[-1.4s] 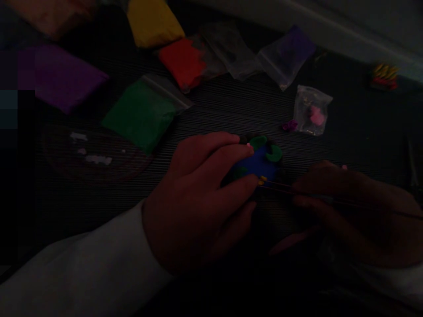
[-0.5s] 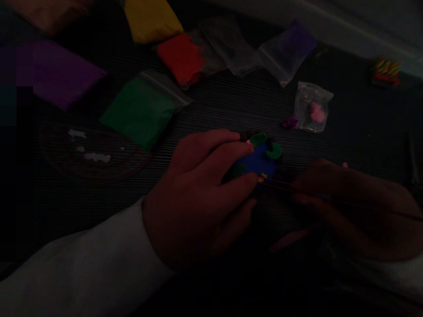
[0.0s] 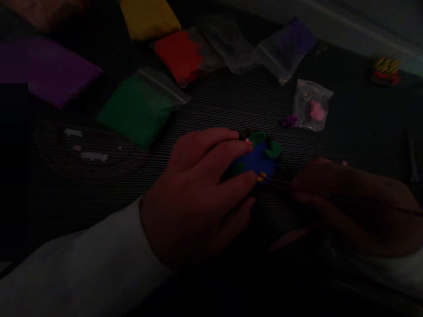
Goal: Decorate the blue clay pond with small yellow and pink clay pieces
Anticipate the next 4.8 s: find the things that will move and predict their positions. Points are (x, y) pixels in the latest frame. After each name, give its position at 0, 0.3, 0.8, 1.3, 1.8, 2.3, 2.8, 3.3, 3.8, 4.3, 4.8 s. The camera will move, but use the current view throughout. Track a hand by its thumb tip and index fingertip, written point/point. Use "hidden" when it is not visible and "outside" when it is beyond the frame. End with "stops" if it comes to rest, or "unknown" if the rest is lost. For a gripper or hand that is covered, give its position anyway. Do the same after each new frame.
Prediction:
pink tweezers: (344, 199) (344, 198) (344, 199) (346, 198) (348, 192) (353, 192) outside (386, 244) (350, 219) (343, 206) (354, 216)
small yellow clay piece: hidden hidden hidden hidden hidden hidden (183, 243) (183, 243) (183, 243) (164, 235) hidden
left hand: (244, 199)/(255, 179) (244, 200)/(255, 179) (247, 201)/(256, 179) (243, 200)/(258, 180) (242, 199)/(261, 180) (248, 201)/(262, 172) unknown
right hand: (304, 201)/(293, 194) (306, 202)/(295, 195) (307, 203)/(294, 198) (313, 204)/(301, 196) (315, 199)/(307, 191) (324, 199)/(316, 190) (406, 185)/(422, 169) (388, 256)/(373, 227) (347, 225)/(340, 205) (335, 213)/(333, 195) (352, 227)/(344, 207)

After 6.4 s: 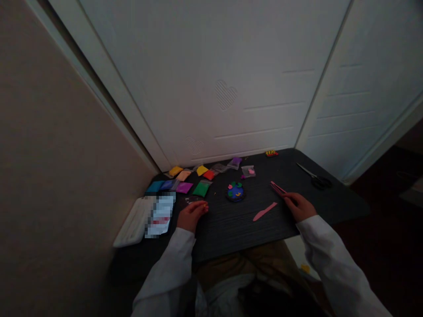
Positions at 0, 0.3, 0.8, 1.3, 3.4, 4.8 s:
pink tweezers: (284, 195) (284, 196) (284, 196) (285, 196) (283, 196) (269, 191)
bag of yellow clay: (202, 170) (202, 170) (202, 170) (202, 170) (202, 170) (221, 215)
left hand: (206, 205)/(205, 202) (207, 206)/(205, 201) (204, 204)/(203, 201) (202, 204)/(200, 203) (202, 153)/(200, 151) (202, 224)/(202, 222)
right hand: (286, 199)/(282, 196) (286, 199)/(283, 196) (286, 199)/(283, 196) (286, 198)/(283, 195) (285, 198)/(281, 196) (225, 216)/(221, 211)

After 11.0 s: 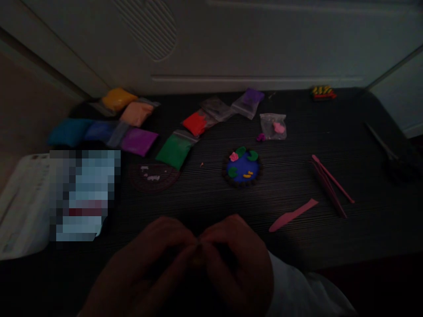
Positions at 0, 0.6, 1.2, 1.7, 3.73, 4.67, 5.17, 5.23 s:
pink tweezers: (329, 191) (329, 191) (329, 191) (329, 191) hidden hidden (272, 155) (273, 155)
right hand: (212, 252)/(202, 249) (219, 246)/(210, 240) (216, 246)/(207, 246) (216, 248)/(210, 245) unknown

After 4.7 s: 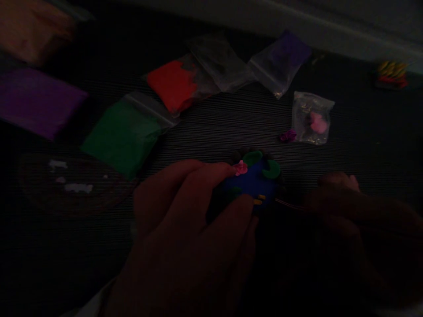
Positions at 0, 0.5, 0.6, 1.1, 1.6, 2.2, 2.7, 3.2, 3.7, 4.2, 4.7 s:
left hand: (248, 232)/(254, 208) (255, 232)/(270, 208) (256, 232)/(269, 206) (260, 232)/(263, 204) (255, 236)/(261, 207) (259, 238)/(261, 205) (261, 236)/(262, 208) (263, 242)/(262, 208) (264, 242)/(263, 209) (256, 230)/(258, 198) (256, 206)/(258, 199)

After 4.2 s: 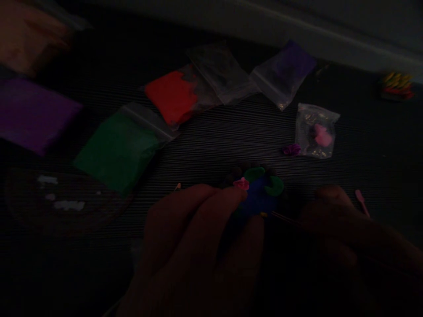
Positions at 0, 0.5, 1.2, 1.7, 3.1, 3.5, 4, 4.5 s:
pink tweezers: (354, 252) outside hidden hidden outside (326, 183) (315, 190) (317, 186)
bag of yellow clay: hidden hidden hidden hidden (170, 294) (168, 312) outside hidden
left hand: (259, 255)/(261, 219) (259, 230)/(262, 220) (282, 231)/(262, 221) (282, 231)/(264, 220) outside/(173, 249) outside/(174, 275) outside/(186, 291) unknown
right hand: (325, 241)/(301, 239) (343, 231)/(334, 228) (409, 253)/(360, 236) (413, 254)/(371, 240) outside/(404, 178) (335, 188)/(319, 180) (325, 194)/(311, 181) (334, 183)/(323, 171)

